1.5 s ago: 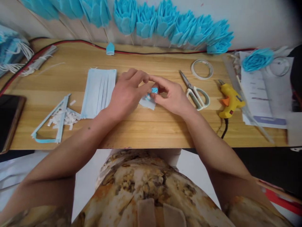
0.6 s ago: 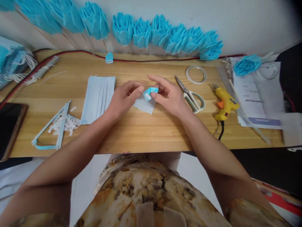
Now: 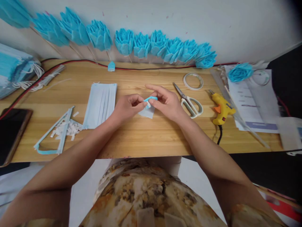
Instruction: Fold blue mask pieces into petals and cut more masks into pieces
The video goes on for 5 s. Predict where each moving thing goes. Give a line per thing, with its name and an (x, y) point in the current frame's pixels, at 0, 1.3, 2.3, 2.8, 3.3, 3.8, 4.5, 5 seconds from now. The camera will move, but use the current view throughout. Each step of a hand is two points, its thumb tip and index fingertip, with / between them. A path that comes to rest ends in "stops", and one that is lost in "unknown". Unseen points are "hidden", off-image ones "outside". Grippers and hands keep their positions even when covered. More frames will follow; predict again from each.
folded blue mask petal: (150, 101) (149, 97) (149, 100) (146, 97) (147, 96) (150, 101) (146, 95) (144, 93)
left hand: (148, 103)/(142, 108) (143, 99)/(142, 103) (147, 104)/(147, 94) (142, 96)/(141, 99) (144, 94)/(143, 94) (147, 105)/(143, 108) (147, 101)/(139, 108) (145, 99)/(142, 104)
right hand: (148, 100)/(144, 87) (156, 89)/(149, 88) (151, 96)/(149, 85) (154, 91)/(149, 87) (148, 100)/(152, 103) (147, 102)/(147, 102) (152, 94)/(148, 92) (147, 92)/(144, 87)

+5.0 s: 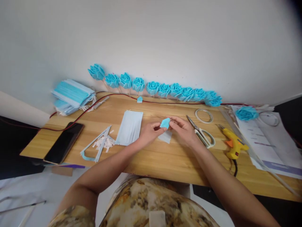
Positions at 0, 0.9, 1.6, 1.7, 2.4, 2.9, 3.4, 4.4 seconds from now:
folded blue mask petal: (165, 124) (180, 138) (180, 140) (180, 140) (181, 136) (180, 140) (175, 138) (167, 126)
left hand: (167, 128)/(163, 131) (106, 76)/(97, 66) (130, 89)/(136, 82) (134, 89)/(139, 82) (179, 141)/(174, 144) (174, 141)/(171, 142) (171, 136)/(167, 138) (164, 126)/(161, 126)
right hand: (168, 123)/(165, 118) (181, 137)/(180, 132) (180, 138)/(179, 133) (180, 139)/(179, 133) (181, 136)/(181, 128) (177, 138)/(176, 130) (176, 134)/(174, 124) (169, 129)/(166, 119)

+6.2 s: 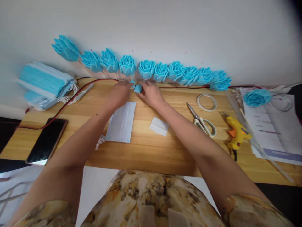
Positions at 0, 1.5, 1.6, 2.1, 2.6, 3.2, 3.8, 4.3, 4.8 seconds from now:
blue mask rose on a stick: (147, 69) (147, 69) (147, 69) (147, 69) (147, 69) (147, 69) (147, 69) (143, 69) (152, 41)
left hand: (128, 90)/(135, 85) (125, 96)/(131, 91) (127, 104)/(133, 97) (141, 138)/(149, 134) (140, 139)/(150, 138) stops
right hand: (138, 93)/(139, 82) (171, 94)/(166, 88) (202, 87)/(197, 81) (226, 80)/(229, 73) (198, 81)/(209, 67) (200, 78)/(208, 67) (149, 73)/(154, 57) (140, 72)/(148, 65) (151, 45)/(159, 38)

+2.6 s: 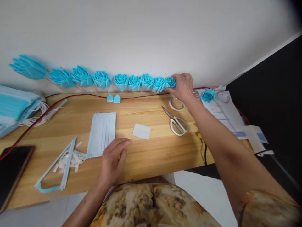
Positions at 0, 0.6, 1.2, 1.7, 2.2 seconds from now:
blue mask rose on a stick: (121, 81) (121, 81) (121, 81) (118, 82) (120, 59)
right hand: (166, 88)/(172, 76) (168, 85)/(171, 76) (124, 85)/(126, 71) (115, 85)/(122, 78) (121, 62)/(127, 57)

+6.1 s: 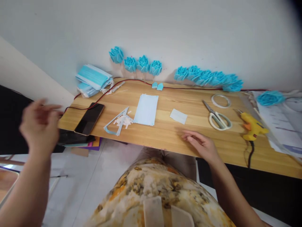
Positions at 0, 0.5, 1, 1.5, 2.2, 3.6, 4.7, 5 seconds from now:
white and blue rectangular mask piece: (178, 116) (178, 116) (179, 111) (177, 101) (177, 102) (177, 103) (180, 100) (181, 100)
right hand: (187, 137)/(182, 133) (194, 120)/(189, 119) (185, 111)/(185, 112) (192, 101)/(189, 95) (186, 106)/(184, 106) (188, 105)/(186, 94) (186, 105)/(183, 101) (187, 104)/(184, 100)

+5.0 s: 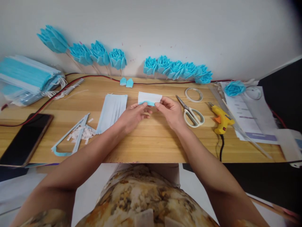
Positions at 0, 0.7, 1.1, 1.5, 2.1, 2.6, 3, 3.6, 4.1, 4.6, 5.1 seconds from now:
left hand: (151, 102)/(149, 106) (147, 101)/(144, 105) (149, 102)/(147, 107) (145, 101)/(144, 105) (146, 103)/(146, 108) (147, 104)/(148, 111) (147, 102)/(147, 107) (149, 104)/(147, 109) (149, 106)/(148, 111) (151, 107)/(147, 113) (150, 106)/(150, 109)
right hand: (155, 104)/(153, 99) (160, 103)/(158, 90) (152, 107)/(152, 93) (160, 105)/(156, 90) (152, 110)/(150, 110) (153, 107)/(154, 107) (152, 109)/(153, 105) (152, 109)/(149, 109) (152, 108)/(151, 108) (151, 108)/(152, 98) (152, 106)/(152, 102)

